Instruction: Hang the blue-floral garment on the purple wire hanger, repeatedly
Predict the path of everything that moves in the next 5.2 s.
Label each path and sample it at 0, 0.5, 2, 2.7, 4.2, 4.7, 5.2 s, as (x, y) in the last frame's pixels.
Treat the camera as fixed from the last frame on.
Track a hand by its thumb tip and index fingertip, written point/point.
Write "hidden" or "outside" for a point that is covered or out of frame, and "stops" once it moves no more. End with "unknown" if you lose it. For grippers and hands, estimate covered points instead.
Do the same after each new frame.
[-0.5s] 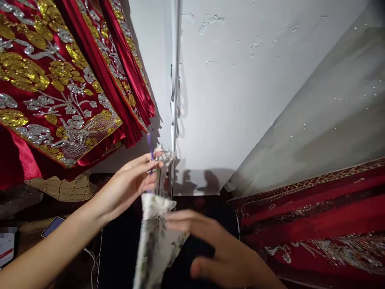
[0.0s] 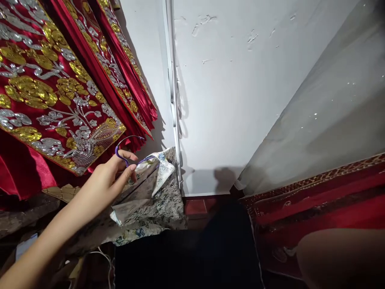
blue-floral white garment: (147, 201) (145, 205) (179, 173) (185, 174) (189, 181) (169, 209) (184, 216)
purple wire hanger: (137, 173) (144, 177) (174, 138) (174, 138) (184, 147) (165, 141) (165, 141)
left hand: (139, 168)/(139, 164) (140, 162)/(144, 166) (179, 179)/(182, 177) (176, 154)/(161, 154) (155, 147)/(153, 144) (165, 204)/(168, 201) (172, 204)/(178, 207)

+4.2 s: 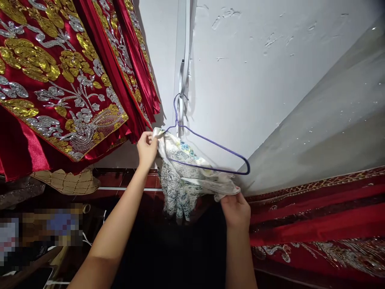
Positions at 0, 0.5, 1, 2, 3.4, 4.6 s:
blue-floral white garment: (185, 178) (164, 204) (182, 213) (173, 189) (181, 171) (176, 176)
purple wire hanger: (188, 144) (171, 135) (171, 135) (171, 135) (172, 128) (204, 134)
left hand: (156, 141)/(153, 138) (161, 199)/(164, 196) (169, 200)/(175, 203) unknown
right hand: (237, 186)/(234, 186) (178, 187)/(174, 200) (185, 198)/(177, 193) (202, 162)/(199, 162) (239, 144)/(219, 137) (216, 154)/(229, 136)

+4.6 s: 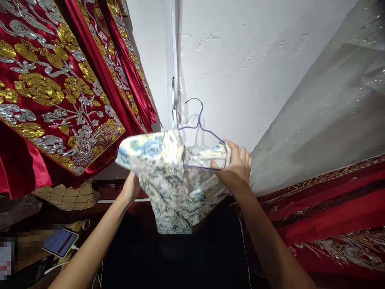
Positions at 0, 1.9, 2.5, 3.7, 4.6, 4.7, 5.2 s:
blue-floral white garment: (174, 183) (181, 174) (176, 179) (170, 172) (199, 185) (199, 187) (198, 219)
purple wire hanger: (199, 140) (179, 143) (179, 143) (170, 146) (173, 145) stops
left hand: (137, 163)/(153, 160) (176, 213)/(180, 212) (178, 214)/(179, 221) unknown
right hand: (212, 159)/(222, 141) (179, 208)/(182, 215) (185, 191)/(184, 199) (177, 193)/(177, 203) (190, 196)/(173, 204) (188, 197)/(173, 204) (207, 202)/(207, 205)

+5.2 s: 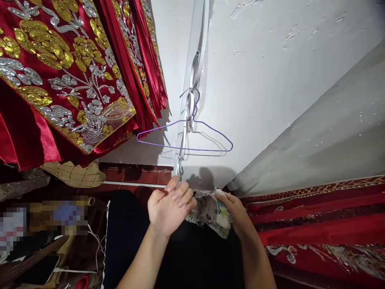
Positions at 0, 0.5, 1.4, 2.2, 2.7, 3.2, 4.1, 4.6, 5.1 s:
blue-floral white garment: (208, 213) (180, 219) (171, 196) (178, 189) (185, 188) (183, 193) (201, 173) (191, 171) (211, 183)
purple wire hanger: (188, 133) (188, 133) (188, 133) (184, 144) (201, 141) (204, 143) (190, 134) (196, 128) (203, 136)
left hand: (166, 196)/(167, 194) (150, 216)/(151, 194) (146, 199)/(140, 204) (144, 153)/(153, 149) (127, 175)/(133, 175) (158, 136)/(167, 134) (156, 135)/(154, 141) unknown
right hand: (215, 196)/(214, 199) (189, 226)/(189, 222) (198, 161)/(193, 150) (202, 170)/(196, 166) (213, 166)/(212, 170) (206, 176)/(203, 169) unknown

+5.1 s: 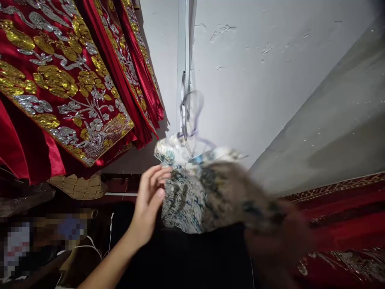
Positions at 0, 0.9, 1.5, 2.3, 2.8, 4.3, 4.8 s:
blue-floral white garment: (202, 189) (167, 173) (180, 179) (172, 172) (181, 173) (180, 174) (174, 171)
purple wire hanger: (194, 144) (174, 128) (180, 148) (178, 143) (178, 143) (178, 143) (175, 146)
right hand: (249, 197)/(235, 208) (234, 133)/(228, 137) (235, 153)/(229, 155) (177, 197)/(179, 213) (180, 205)/(181, 217) (184, 153)/(180, 163) (180, 174)/(179, 183)

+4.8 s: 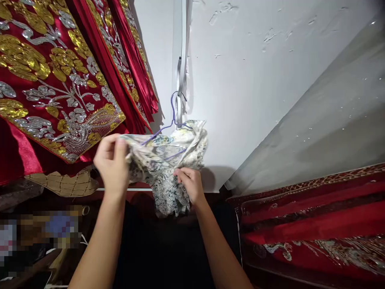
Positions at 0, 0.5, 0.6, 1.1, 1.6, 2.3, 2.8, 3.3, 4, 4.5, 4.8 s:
blue-floral white garment: (168, 165) (176, 179) (181, 179) (183, 206) (164, 190) (176, 188) (189, 180) (179, 168) (156, 221) (173, 164) (168, 169)
purple wire hanger: (170, 138) (161, 131) (161, 131) (161, 131) (161, 131) (185, 142) (174, 131) (168, 121) (148, 192) (198, 126) (174, 136)
left hand: (123, 141)/(126, 141) (145, 179)/(148, 180) (155, 184)/(159, 186) (174, 204)/(169, 206) (137, 188)/(129, 195) (142, 141)/(150, 136) (135, 129)/(135, 128) (136, 133)/(133, 138) (175, 167)/(184, 174) (139, 168)/(137, 168) (139, 183)/(135, 184)
right hand: (175, 168)/(174, 177) (171, 202)/(176, 207) (177, 192)/(177, 194) (191, 193)/(187, 192) (197, 168)/(189, 164) (212, 182)/(204, 156) unknown

